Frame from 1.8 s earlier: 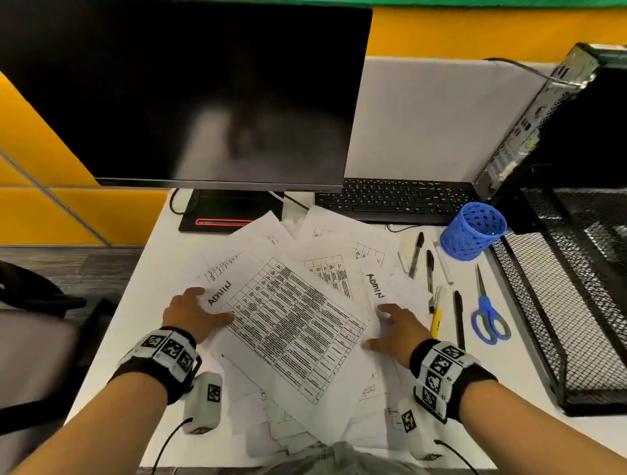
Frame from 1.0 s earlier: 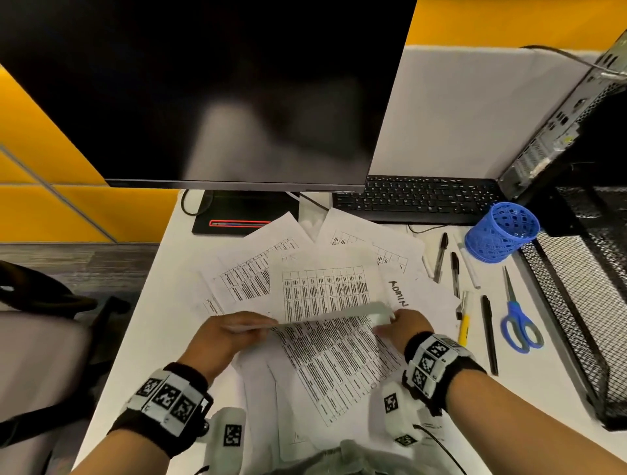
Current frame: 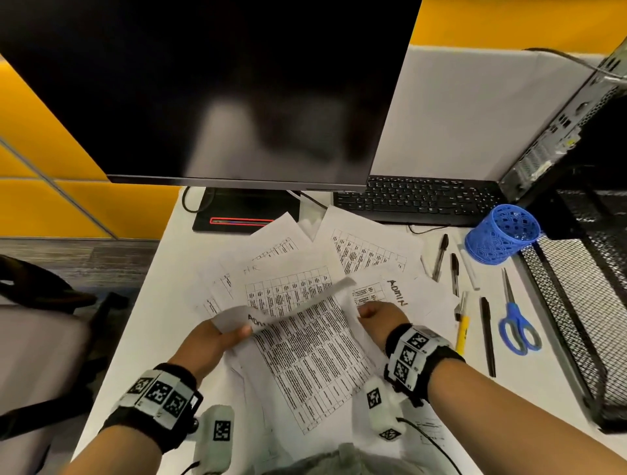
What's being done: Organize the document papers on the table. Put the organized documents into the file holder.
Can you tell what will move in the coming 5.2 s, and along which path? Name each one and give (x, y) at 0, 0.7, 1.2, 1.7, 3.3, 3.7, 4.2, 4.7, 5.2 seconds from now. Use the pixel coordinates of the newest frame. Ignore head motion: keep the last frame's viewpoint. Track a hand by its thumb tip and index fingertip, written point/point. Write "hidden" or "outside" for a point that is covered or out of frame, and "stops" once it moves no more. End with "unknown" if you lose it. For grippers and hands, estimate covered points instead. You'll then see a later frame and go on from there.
paper stack marked ADMIN in black: (309, 360) (338, 353) (338, 351) (345, 337) (380, 224) hidden hidden hidden outside
left hand: (262, 327)/(260, 316) (291, 308)/(264, 252) (284, 298)/(292, 296) (295, 274)/(301, 260) (324, 227)/(331, 201) unknown
right hand: (355, 318)/(357, 325) (413, 322)/(420, 302) (428, 292)/(423, 288) (401, 256)/(394, 253) (446, 304)/(446, 281) unknown

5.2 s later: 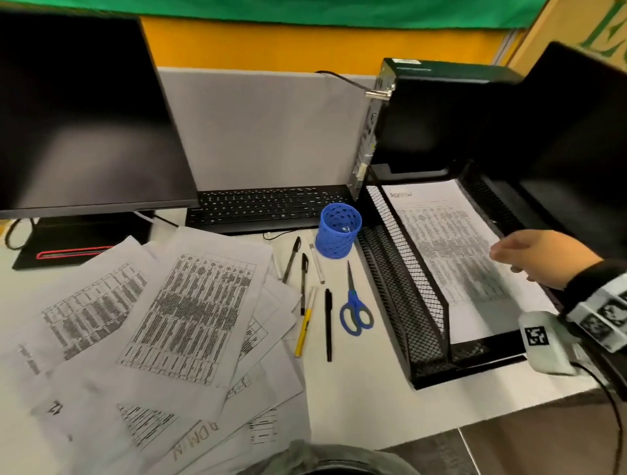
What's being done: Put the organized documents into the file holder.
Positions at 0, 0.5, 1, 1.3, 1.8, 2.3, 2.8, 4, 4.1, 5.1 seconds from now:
unlabelled stack of printed tables: (188, 315) (188, 315) (202, 308) (217, 307) (180, 300) (89, 374) (76, 402) (96, 283) (98, 276) (135, 255)

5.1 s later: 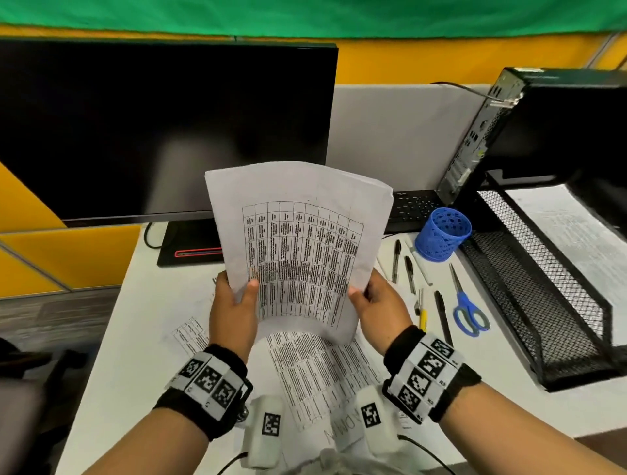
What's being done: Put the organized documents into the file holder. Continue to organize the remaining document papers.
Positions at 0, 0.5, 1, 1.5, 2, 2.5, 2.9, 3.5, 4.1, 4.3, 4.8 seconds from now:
unlabelled stack of printed tables: (299, 257) (328, 222) hidden hidden hidden (558, 226) stops
paper stack marked ADMIN in brown: (318, 377) (318, 377) (318, 377) (318, 377) (318, 377) (318, 377) (318, 377) (302, 380) (296, 377) (285, 348) (291, 381)
left hand: (254, 276)/(246, 263) (287, 260)/(282, 239) unknown
right hand: (349, 284)/(344, 264) (400, 289)/(393, 270) unknown

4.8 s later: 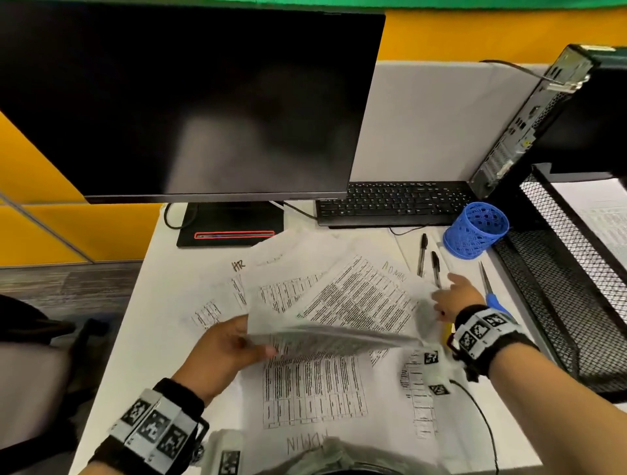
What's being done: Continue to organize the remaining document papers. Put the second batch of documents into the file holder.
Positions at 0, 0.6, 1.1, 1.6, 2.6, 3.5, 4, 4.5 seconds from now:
paper stack marked ADMIN in brown: (315, 382) (316, 356) (336, 307) (337, 248) (393, 244) hidden hidden (598, 211)
left hand: (281, 363)/(281, 324) (273, 313)/(268, 290) (275, 252)/(266, 227) (276, 241)/(274, 211) (323, 271)/(333, 252) unknown
right hand: (432, 295)/(445, 276) (433, 278)/(426, 279) (465, 241)/(420, 226) (388, 258)/(389, 226) (470, 290)/(457, 279) unknown

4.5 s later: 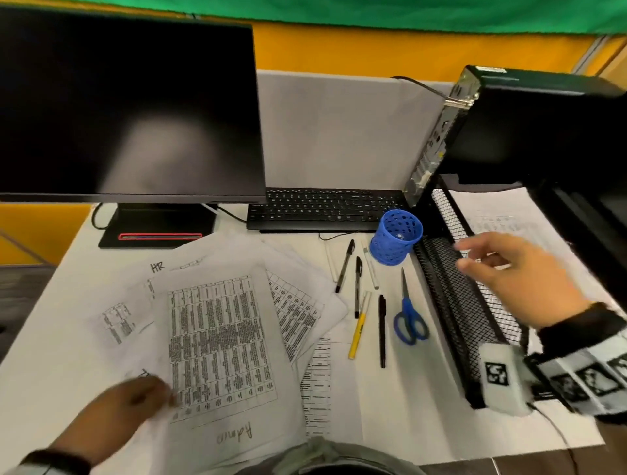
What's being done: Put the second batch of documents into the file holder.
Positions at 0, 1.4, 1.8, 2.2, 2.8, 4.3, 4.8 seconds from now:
paper stack with upside-down Admin label: (220, 348) (196, 373) (207, 354) (194, 380) (188, 327) (228, 246) (258, 243)

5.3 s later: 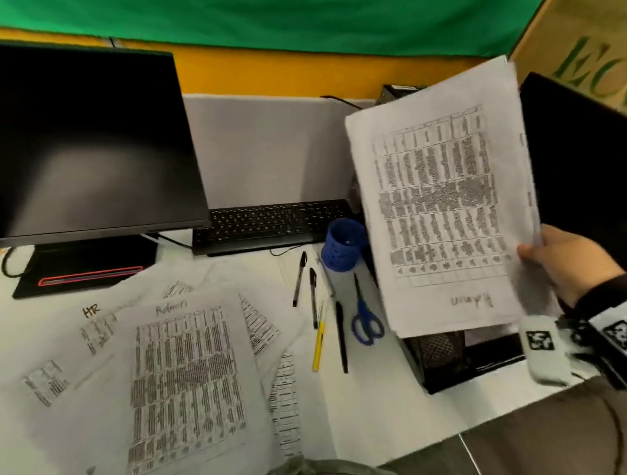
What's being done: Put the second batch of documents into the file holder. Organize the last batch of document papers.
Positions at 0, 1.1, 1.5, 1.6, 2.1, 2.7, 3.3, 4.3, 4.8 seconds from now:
paper stack headed Admin: (186, 382) (186, 382) (186, 382) (186, 382) (194, 385) (158, 414) (149, 407) (114, 451) (122, 393)

